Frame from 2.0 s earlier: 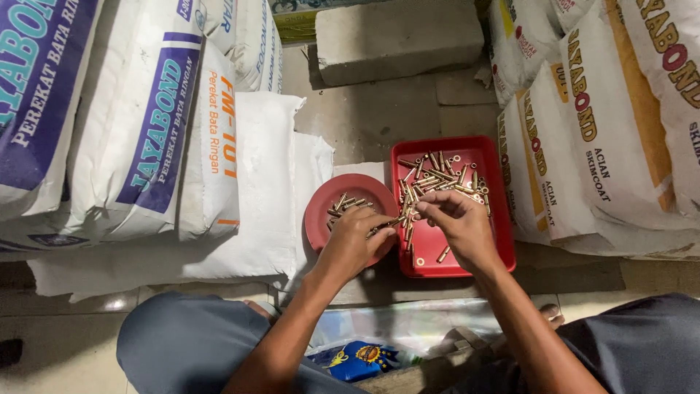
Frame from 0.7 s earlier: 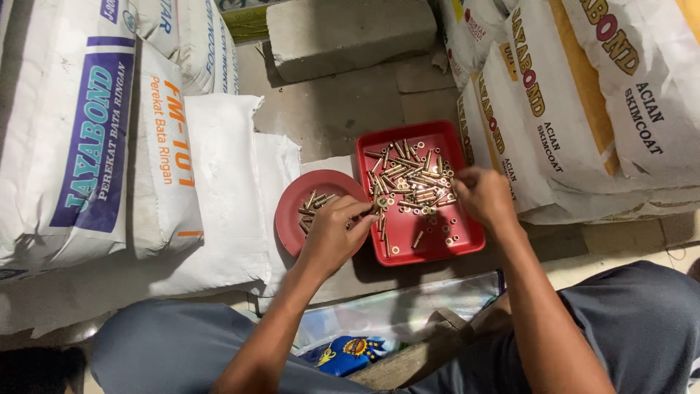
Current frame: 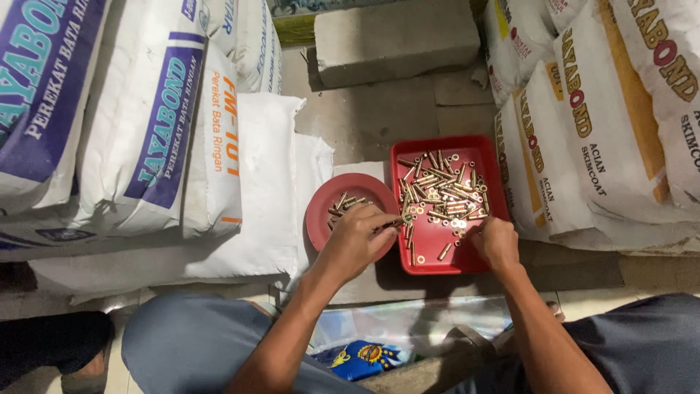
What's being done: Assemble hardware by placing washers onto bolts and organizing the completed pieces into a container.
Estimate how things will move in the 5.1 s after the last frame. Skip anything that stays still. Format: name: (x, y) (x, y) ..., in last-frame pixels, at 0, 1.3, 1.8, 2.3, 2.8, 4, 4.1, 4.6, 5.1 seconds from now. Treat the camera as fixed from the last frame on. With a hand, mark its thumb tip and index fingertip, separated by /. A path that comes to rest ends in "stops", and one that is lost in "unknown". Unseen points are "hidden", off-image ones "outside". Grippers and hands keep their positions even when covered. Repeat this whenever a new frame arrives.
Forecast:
brass anchor bolt: (388, 224) (400, 224) (405, 225) (409, 227) (416, 227) (415, 229) (419, 229) (416, 221) (419, 219)
brass washer: (400, 221) (414, 219) (420, 222) (424, 225) (429, 225) (428, 227) (431, 228) (433, 222) (433, 216)
small hex nut: hidden (420, 218) (425, 222) (430, 225) (434, 226) (431, 227) (436, 228) (437, 222) (438, 215)
left hand: (394, 230)/(398, 220) (401, 230)/(403, 222) (403, 232)/(405, 223) (404, 234)/(407, 226) (409, 234)/(413, 225) (405, 233)/(408, 224) (409, 234)/(411, 225) (407, 224)/(409, 216) (405, 219)/(410, 234)
right hand: (479, 236)/(478, 232) (425, 224)/(422, 210) (432, 223)/(427, 214) (434, 224)/(427, 215) (440, 218)/(438, 229) (435, 236)/(428, 228) (448, 209)/(440, 239) (434, 232)/(428, 217) (440, 215)/(438, 234)

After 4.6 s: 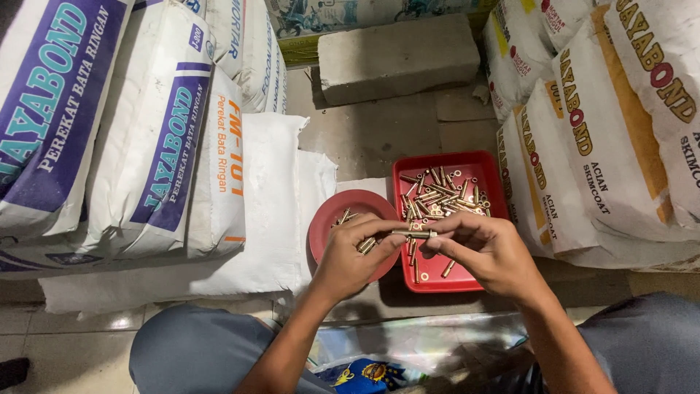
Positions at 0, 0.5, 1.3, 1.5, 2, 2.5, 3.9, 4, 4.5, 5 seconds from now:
brass anchor bolt: (413, 233) (416, 232) (382, 243) (367, 244) hidden hidden hidden hidden hidden hidden
brass anchor bolt: hidden hidden hidden hidden hidden (422, 231) (401, 207) (403, 210) (398, 211) (402, 219)
left hand: (404, 236)/(406, 229) (402, 231)/(407, 247) (373, 250)/(376, 254) (364, 236)/(352, 219) (412, 245)/(417, 237) (424, 236)/(428, 227) (405, 213)/(406, 204) (398, 208)/(399, 200) (394, 206)/(394, 198) (394, 210)/(401, 204)
right hand: (432, 244)/(425, 229) (437, 227)/(435, 246) (391, 245)/(390, 237) (396, 232)/(394, 205) (444, 249)/(452, 238) (433, 223)/(438, 216) (435, 228)/(433, 214) (427, 234)/(422, 216) (421, 229)/(418, 218) (416, 242)/(413, 220)

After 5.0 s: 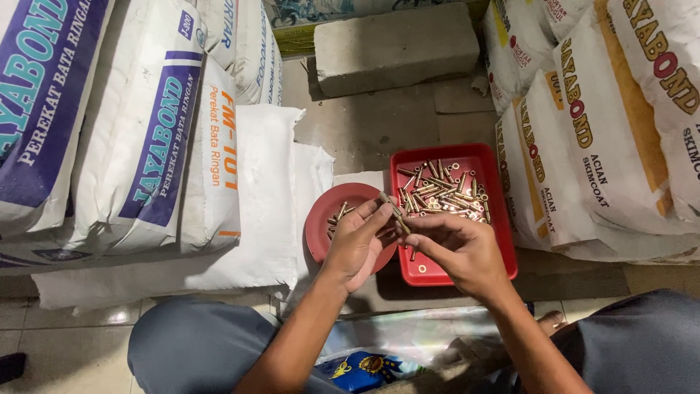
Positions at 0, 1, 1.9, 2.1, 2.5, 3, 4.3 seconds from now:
left hand: (389, 208)/(396, 201) (404, 221)/(401, 210) (397, 229)/(400, 217) stops
right hand: (411, 241)/(408, 218) (426, 220)/(427, 221) (421, 219)/(420, 210) (424, 215)/(426, 201) (425, 219)/(423, 209) (421, 218)/(417, 204) (457, 253)/(458, 246)

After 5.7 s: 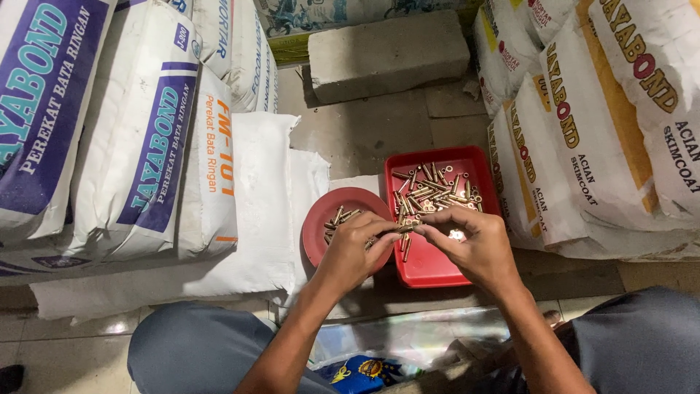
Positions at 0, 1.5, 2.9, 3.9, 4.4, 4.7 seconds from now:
brass anchor bolt: (400, 229) (411, 234) (412, 234) (371, 233) stops
left hand: (397, 235)/(402, 228) (401, 240)/(403, 232) (400, 240)/(404, 232) (364, 234)/(368, 238) (362, 238)/(368, 242) (362, 239)/(367, 241)
right hand: (423, 230)/(423, 220) (435, 224)/(432, 242) (431, 228)/(427, 233) (381, 228)/(382, 240) (382, 235)/(378, 229) (377, 224)/(378, 238)

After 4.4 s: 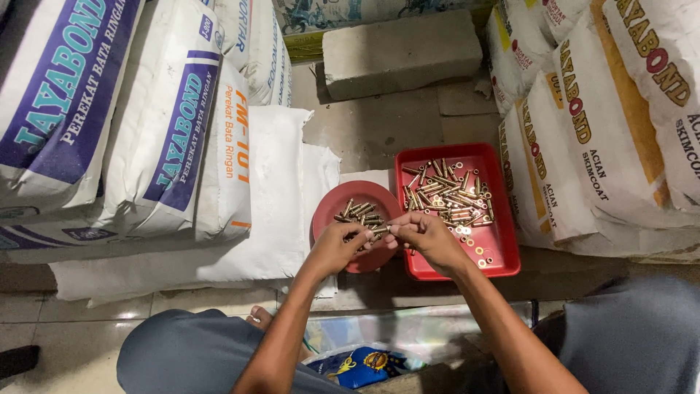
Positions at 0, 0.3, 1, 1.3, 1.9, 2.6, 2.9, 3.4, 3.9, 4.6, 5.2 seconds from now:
left hand: (371, 232)/(376, 238) (371, 234)/(376, 236) (389, 235)/(390, 224) (395, 232)/(397, 224) (398, 206)/(402, 205) (408, 229)/(407, 224) (406, 227)/(406, 223) (402, 235)/(407, 225) (413, 208)/(414, 199) (405, 198)/(403, 195) (402, 199)/(400, 197)
right hand: (391, 230)/(387, 225) (385, 220)/(386, 234) (409, 242)/(419, 240) (414, 239)/(419, 241) (441, 210)/(439, 203) (439, 245)/(443, 238) (433, 237)/(436, 229) (435, 233)/(436, 233) (428, 219)/(428, 211) (436, 207)/(434, 199) (434, 209)/(433, 197)

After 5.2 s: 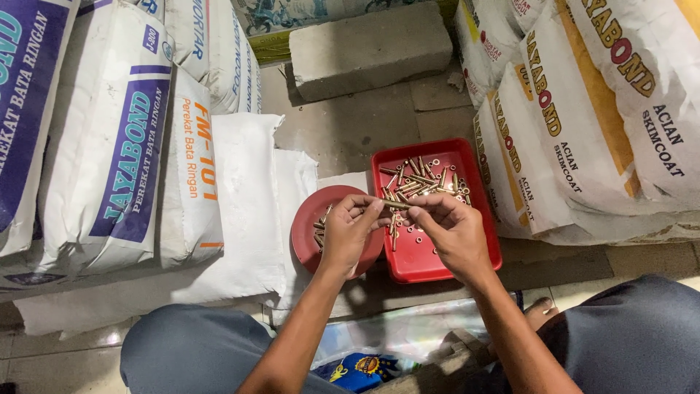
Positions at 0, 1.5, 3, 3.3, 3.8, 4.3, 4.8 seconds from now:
brass anchor bolt: (395, 205) (390, 223) (398, 215) (398, 214) (394, 215) stops
brass washer: hidden hidden (413, 209) (412, 206) (406, 207) (401, 214) (399, 209)
left hand: (380, 202)/(378, 200) (394, 231)/(395, 222) (400, 226)/(406, 216) (403, 224)/(404, 215) (398, 222)/(400, 212) (396, 224)/(401, 213) (395, 218)/(400, 208)
right hand: (412, 211)/(410, 199) (430, 227)/(427, 227) (418, 209)/(417, 198) (417, 207)/(414, 196) (414, 201)/(415, 191) (418, 240)/(422, 235) (420, 204)/(420, 187)

